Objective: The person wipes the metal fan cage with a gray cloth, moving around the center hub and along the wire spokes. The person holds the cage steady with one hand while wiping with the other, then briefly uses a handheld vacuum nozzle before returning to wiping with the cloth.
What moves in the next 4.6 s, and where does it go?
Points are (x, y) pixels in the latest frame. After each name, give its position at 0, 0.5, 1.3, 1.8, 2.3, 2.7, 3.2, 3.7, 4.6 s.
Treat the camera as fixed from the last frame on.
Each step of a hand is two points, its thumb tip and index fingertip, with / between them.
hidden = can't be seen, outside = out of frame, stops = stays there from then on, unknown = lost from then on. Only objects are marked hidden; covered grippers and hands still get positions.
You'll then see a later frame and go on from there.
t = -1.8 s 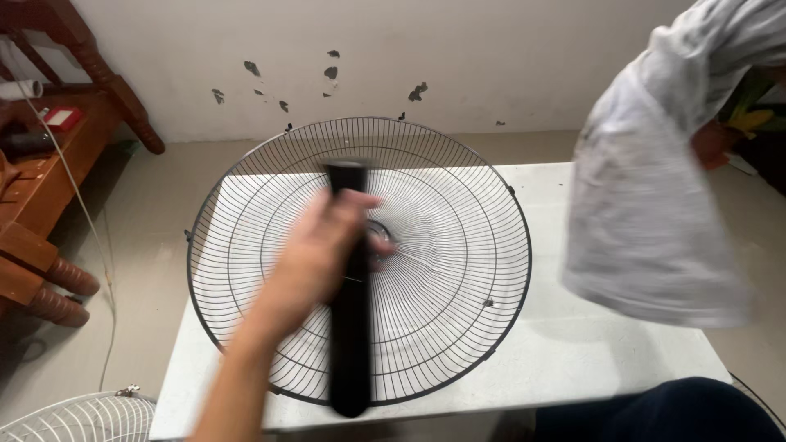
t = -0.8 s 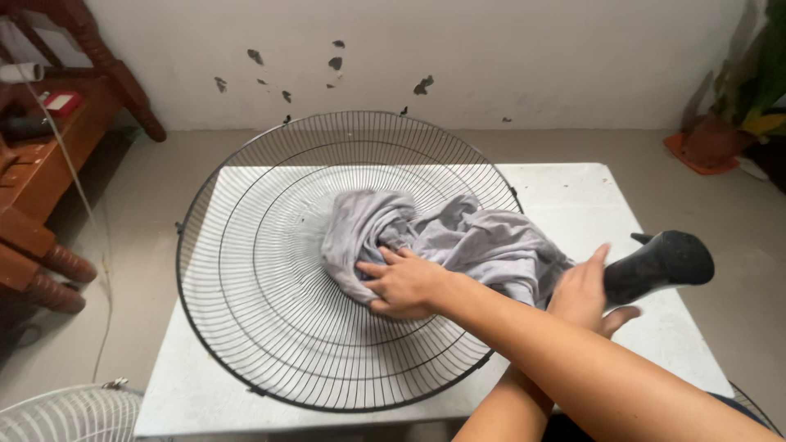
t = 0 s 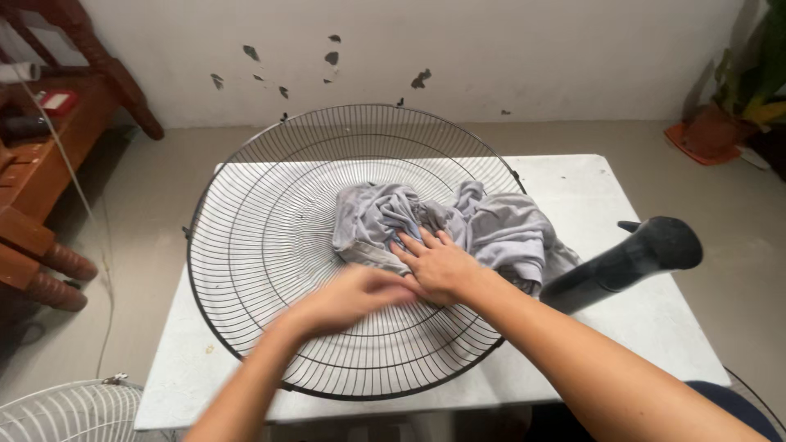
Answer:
black wire fan cage: (361, 248) (371, 235) (373, 232) (370, 247) (361, 247) (365, 247) stops
gray cloth: (454, 230) (461, 203) (412, 167) (439, 158) (450, 203) (433, 202) (440, 205) (439, 218) (440, 219)
left hand: (405, 302)/(412, 294) (344, 311)/(325, 247) (256, 256)/(221, 209) (208, 293)/(169, 253) (345, 323)/(304, 237) (344, 322)/(309, 236) (346, 319)/(315, 232) (351, 310)/(318, 234) (353, 311)/(321, 230)
right hand: (408, 279)/(395, 245) (428, 233)/(441, 207) (475, 102)/(485, 124) (545, 63)/(534, 65) (369, 244)/(368, 229) (362, 250)/(350, 229) (411, 260)/(394, 240) (378, 275)/(354, 254) (369, 253)/(365, 232)

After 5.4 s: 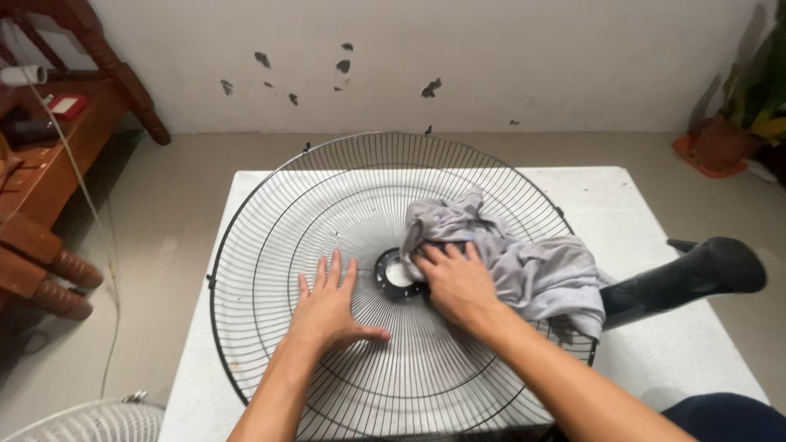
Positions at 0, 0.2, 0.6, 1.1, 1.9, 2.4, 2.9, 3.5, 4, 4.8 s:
gray cloth: (510, 260) (511, 260) (499, 258) (500, 238) (567, 227) stops
black spray bottle: (682, 280) (682, 280) (682, 280) (682, 280) (682, 280) (668, 271) (617, 282) (529, 267) (520, 265) (443, 311)
left hand: (387, 346)/(348, 259) (386, 343)/(347, 256) (386, 343)/(349, 256) (390, 342)/(352, 257) (388, 342)/(350, 259) (377, 337)/(341, 257) (373, 322)/(342, 251) (359, 323)/(335, 258) (349, 329)/(328, 263) (278, 274)/(278, 237)
right hand: (434, 284)/(414, 255) (440, 293)/(422, 280) (420, 300)/(394, 285) (499, 248)/(495, 227) (589, 182)/(594, 154) (636, 264)/(636, 221) (526, 229)/(529, 228) (463, 234)/(472, 236) (457, 220)/(464, 224) (361, 300)/(371, 300)

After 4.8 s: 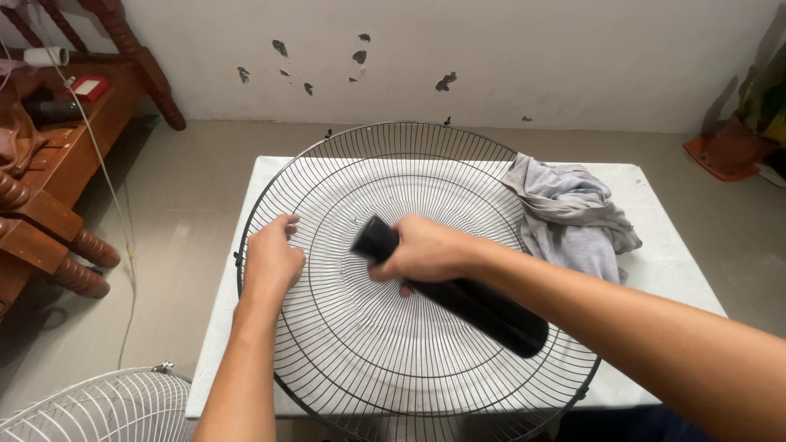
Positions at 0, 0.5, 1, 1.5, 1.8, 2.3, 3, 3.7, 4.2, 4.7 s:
black wire fan cage: (418, 268) (414, 262) (406, 261) (406, 261) (406, 261) (406, 261) (412, 265) (405, 257) stops
gray cloth: (571, 217) (571, 217) (571, 217) (643, 216) (652, 208) (622, 171) (541, 261) (544, 258) (542, 251) (530, 258)
black spray bottle: (457, 292) (610, 309) (687, 229) (717, 222) (707, 227) stops
left hand: (294, 254)/(294, 219) (312, 253)/(304, 223) (346, 260)/(343, 236) (562, 224)/(565, 180) (570, 155)/(558, 151) (413, 164)/(402, 150) (396, 333)/(349, 249) (394, 328)/(349, 244) stops
right hand: (378, 278)/(387, 279) (514, 303)/(533, 303) (639, 173)/(646, 172) (698, 192)/(745, 169) (782, 140)/outside (605, 17)/(573, 53) (410, 252)/(407, 244) (391, 257)/(398, 249) (422, 234)/(421, 232) (405, 272)/(401, 267)

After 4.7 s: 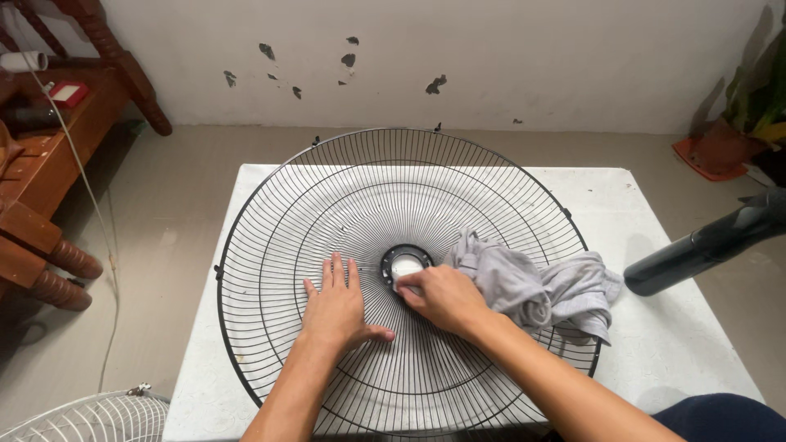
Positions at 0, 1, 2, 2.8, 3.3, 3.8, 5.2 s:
gray cloth: (534, 285) (544, 281) (546, 286) (550, 281) (540, 289) (534, 287) (533, 283)
right hand: (405, 290)/(401, 283) (423, 294)/(417, 280) (426, 259)/(414, 244) (444, 303)/(427, 284) (414, 304)/(416, 294) (405, 322)/(402, 314) (403, 307)/(402, 300)

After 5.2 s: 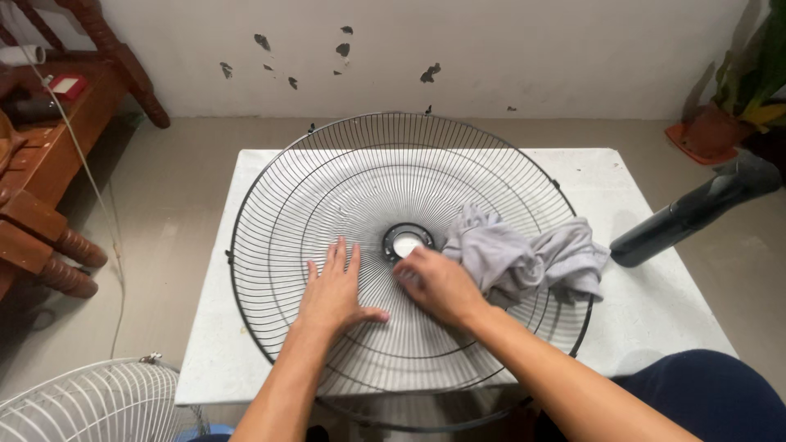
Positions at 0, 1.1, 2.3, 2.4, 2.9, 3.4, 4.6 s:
black wire fan cage: (408, 252) (416, 268) (414, 256) (416, 260) (421, 253) (421, 248) (419, 259)
gray cloth: (522, 258) (528, 273) (529, 254) (531, 260) (532, 258) (531, 251) (524, 269)
left hand: (385, 326)/(352, 245) (376, 341)/(337, 276) (361, 330)/(336, 258) (361, 330)/(338, 257) (365, 327)/(340, 254) (371, 327)/(342, 247) (368, 334)/(342, 254)
right hand: (399, 284)/(398, 278) (393, 306)/(389, 296) (404, 269)/(401, 259) (399, 268)/(399, 261) (395, 277)/(400, 274) (396, 272)/(397, 268) (391, 302)/(395, 298)

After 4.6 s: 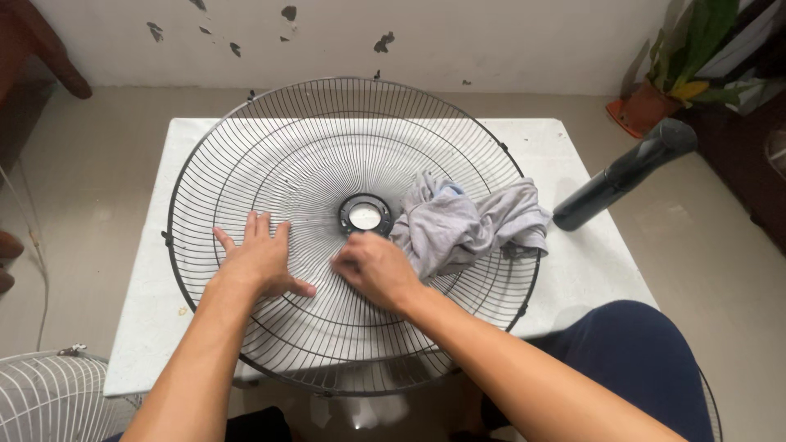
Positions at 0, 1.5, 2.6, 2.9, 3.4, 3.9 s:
black wire fan cage: (364, 222) (361, 219) (364, 218) (369, 216) (337, 219) (336, 219)
gray cloth: (464, 225) (461, 217) (464, 213) (506, 192) (476, 228) (465, 241)
left hand: (314, 299)/(283, 221) (304, 304)/(282, 220) (330, 300)/(292, 219) (351, 300)/(313, 218) (327, 289)/(281, 211) (322, 302)/(280, 210)
right hand: (335, 265)/(339, 261) (323, 247)/(327, 242) (350, 271)/(349, 268) (429, 204)/(428, 203) (366, 203)/(365, 204) (330, 246)/(333, 244)

